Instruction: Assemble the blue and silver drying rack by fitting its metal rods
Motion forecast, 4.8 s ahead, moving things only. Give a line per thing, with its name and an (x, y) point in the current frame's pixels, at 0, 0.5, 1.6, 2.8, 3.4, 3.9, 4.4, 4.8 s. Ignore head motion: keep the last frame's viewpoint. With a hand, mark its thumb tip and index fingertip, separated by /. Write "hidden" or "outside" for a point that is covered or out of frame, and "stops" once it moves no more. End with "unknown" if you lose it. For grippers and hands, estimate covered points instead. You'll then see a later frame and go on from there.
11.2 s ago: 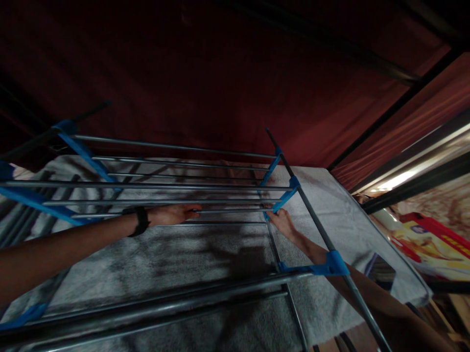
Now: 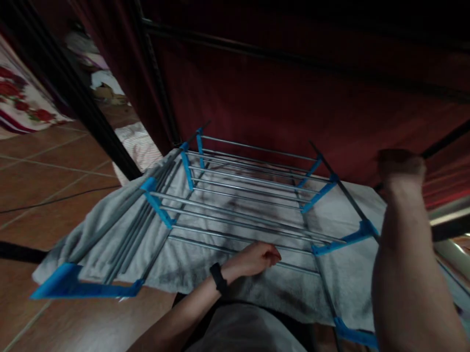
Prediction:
blue and silver drying rack: (246, 210) (251, 209) (245, 201) stops
left hand: (282, 261)/(282, 263) (253, 247)/(260, 243) (263, 243)/(270, 241) stops
right hand: (381, 146)/(361, 166) (314, 270)/(309, 265) (314, 263)/(314, 252) (283, 273)/(279, 270) (313, 258)/(312, 250) (314, 258)/(310, 252) stops

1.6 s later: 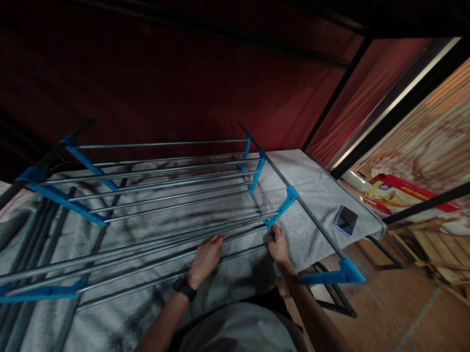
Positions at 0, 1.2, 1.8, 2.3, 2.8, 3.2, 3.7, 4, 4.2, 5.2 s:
blue and silver drying rack: (187, 210) (189, 210) (189, 209) (190, 209) (189, 209) (189, 209) (189, 216) (193, 215) (196, 213) (201, 213)
silver metal rod: (184, 254) (183, 255) (185, 254) (183, 255) (183, 255) (182, 255) (190, 256) (200, 256) (201, 254) (208, 249)
left hand: (220, 245)/(228, 239) (222, 245)/(230, 239) (225, 243)/(232, 237) (224, 243)/(231, 239) (224, 243)/(231, 238) (223, 244)/(231, 238) (221, 251)/(229, 243) (209, 256)/(213, 253) (196, 261)/(201, 254) unknown
right hand: (271, 238)/(270, 227) (245, 265)/(242, 264) (270, 234)/(268, 227) (270, 234)/(267, 230) (270, 235)/(266, 231) (268, 235)/(265, 232) (270, 240)/(271, 233) (240, 250)/(235, 241) (240, 247)/(235, 241) (243, 247)/(239, 241)

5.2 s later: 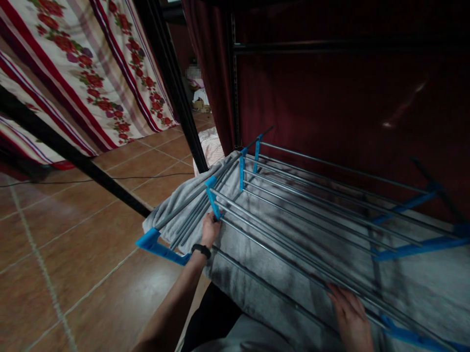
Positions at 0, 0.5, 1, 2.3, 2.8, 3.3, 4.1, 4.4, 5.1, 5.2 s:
blue and silver drying rack: (301, 227) (301, 226) (300, 226) (292, 217) (290, 217) (291, 218) (297, 215) (300, 217) (304, 217) (306, 218)
silver metal rod: (294, 264) (295, 265) (295, 264) (302, 258) stops
silver metal rod: (308, 254) (308, 254) (308, 254) (308, 254) (308, 254) (308, 254) (289, 234) (295, 231) (304, 231) (306, 231)
right hand: (331, 303)/(326, 289) (331, 304)/(327, 289) (331, 303)/(326, 288) (390, 345)/(406, 334) (389, 342)/(396, 325) (405, 333)/(430, 332) (433, 329)/(450, 324) (459, 337)/outside outside outside

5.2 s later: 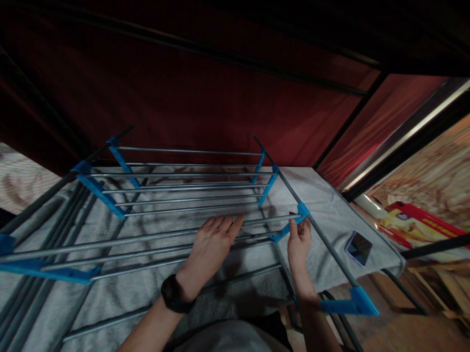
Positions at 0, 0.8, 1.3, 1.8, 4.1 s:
left hand: (226, 228)/(242, 219) (226, 229)/(242, 219) (225, 229)/(242, 219) (226, 229)/(241, 220) (228, 240)/(230, 237)
right hand: (293, 220)/(293, 215) (293, 221)/(293, 214) (292, 222)/(293, 214) (292, 222)/(292, 214) (277, 236)/(278, 230)

